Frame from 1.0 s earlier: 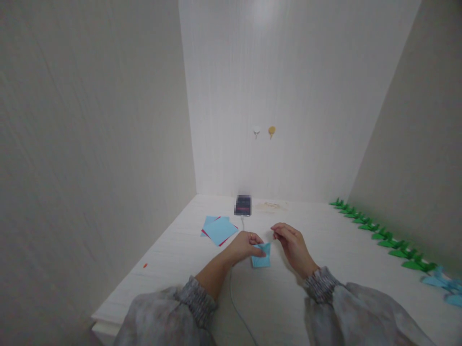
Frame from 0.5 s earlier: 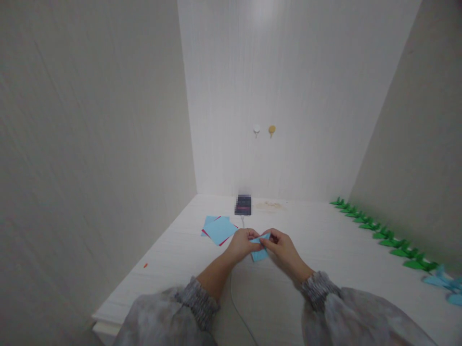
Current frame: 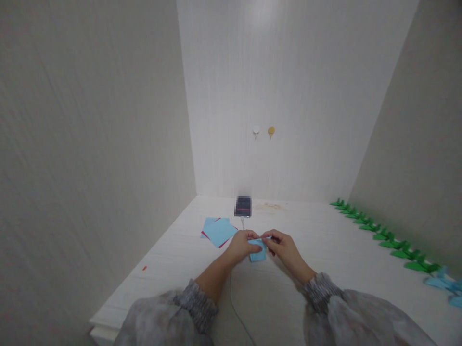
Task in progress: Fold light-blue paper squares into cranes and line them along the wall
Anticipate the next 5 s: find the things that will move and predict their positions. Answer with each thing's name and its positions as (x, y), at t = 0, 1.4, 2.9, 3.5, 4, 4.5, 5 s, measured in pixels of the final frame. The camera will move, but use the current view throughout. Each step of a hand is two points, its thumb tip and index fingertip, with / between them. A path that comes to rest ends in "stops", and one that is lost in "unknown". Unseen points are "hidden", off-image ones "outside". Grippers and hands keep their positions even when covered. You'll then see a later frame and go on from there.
right hand: (264, 239)/(262, 239) (264, 238)/(261, 244) (267, 241)/(265, 246) (266, 241)/(268, 249) (269, 236)/(273, 248) (265, 241)/(269, 251) (265, 236)/(267, 244)

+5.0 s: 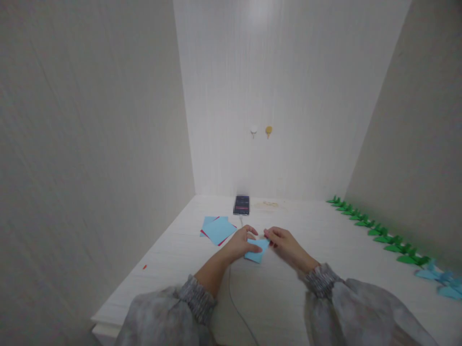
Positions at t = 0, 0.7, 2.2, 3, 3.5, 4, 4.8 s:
partly folded light-blue origami paper: (257, 248) (261, 238) (261, 243) (260, 242) (259, 242) (260, 241) (260, 237)
left hand: (263, 252)/(258, 234) (261, 241)/(253, 228) (259, 228)/(254, 222) (254, 221)/(252, 221) (257, 228)/(254, 218) (263, 237)/(254, 220) (264, 235)/(255, 223)
right hand: (267, 232)/(268, 241) (267, 232)/(268, 236) (261, 247)/(260, 247) (262, 247)/(260, 248) (260, 248)/(259, 248) (260, 245)/(265, 247) (259, 244)/(260, 250)

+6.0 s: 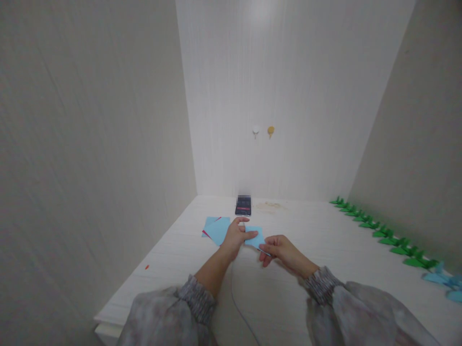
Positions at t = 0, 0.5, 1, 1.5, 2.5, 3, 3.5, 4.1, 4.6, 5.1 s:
partly folded light-blue origami paper: (255, 237) (252, 235) (247, 232) (248, 231) (260, 240) (264, 232) stops
left hand: (258, 233)/(248, 221) (253, 229)/(243, 220) (248, 226)/(238, 219) (249, 225)/(240, 219) (256, 227)/(254, 224) (245, 219)/(244, 216) (264, 238)/(262, 231) (254, 227)/(258, 227) (258, 236)/(256, 224) (262, 244)/(260, 224)
right hand: (261, 245)/(261, 255) (262, 244)/(266, 252) (265, 240)/(267, 247) (263, 240)/(264, 248) (261, 241)/(265, 249) (265, 237)/(268, 244) (270, 236)/(263, 233) (270, 236)/(264, 236) (265, 243)/(263, 241) (269, 233)/(268, 236)

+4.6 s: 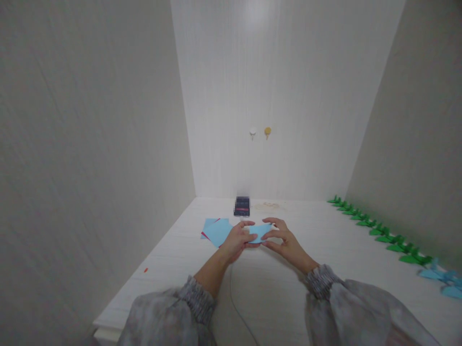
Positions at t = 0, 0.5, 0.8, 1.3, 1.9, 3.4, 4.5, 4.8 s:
left hand: (258, 236)/(255, 224) (262, 244)/(260, 225) (261, 243)/(260, 223) (263, 245)/(261, 223) (267, 242)/(260, 223) (264, 244)/(256, 226) stops
right hand: (265, 243)/(263, 241) (269, 233)/(268, 236) (270, 230)/(269, 234) (269, 230)/(270, 235) (269, 230)/(271, 236) (267, 236)/(271, 238) (268, 233)/(274, 222) (268, 232)/(275, 222)

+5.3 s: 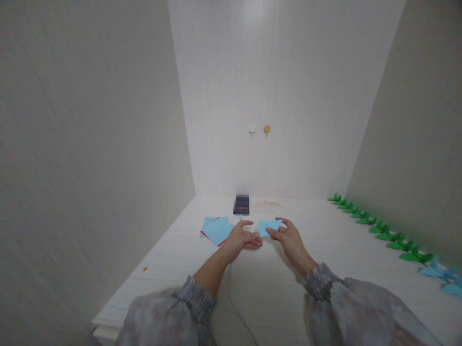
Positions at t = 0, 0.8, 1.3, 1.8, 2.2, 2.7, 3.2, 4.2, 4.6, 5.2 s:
partly folded light-blue origami paper: (268, 228) (264, 225) (257, 233) (261, 240) (261, 241) (262, 242) (260, 242) (263, 239) stops
left hand: (258, 233)/(253, 224) (254, 225)/(249, 218) stops
right hand: (268, 228)/(275, 219) (267, 227)/(271, 223) (263, 232)/(265, 236) (262, 233)/(261, 230) (264, 231)/(266, 234) (263, 232)/(263, 237) (263, 232)/(263, 236) (259, 235)/(261, 233) (260, 235)/(262, 234) (263, 230)/(261, 230)

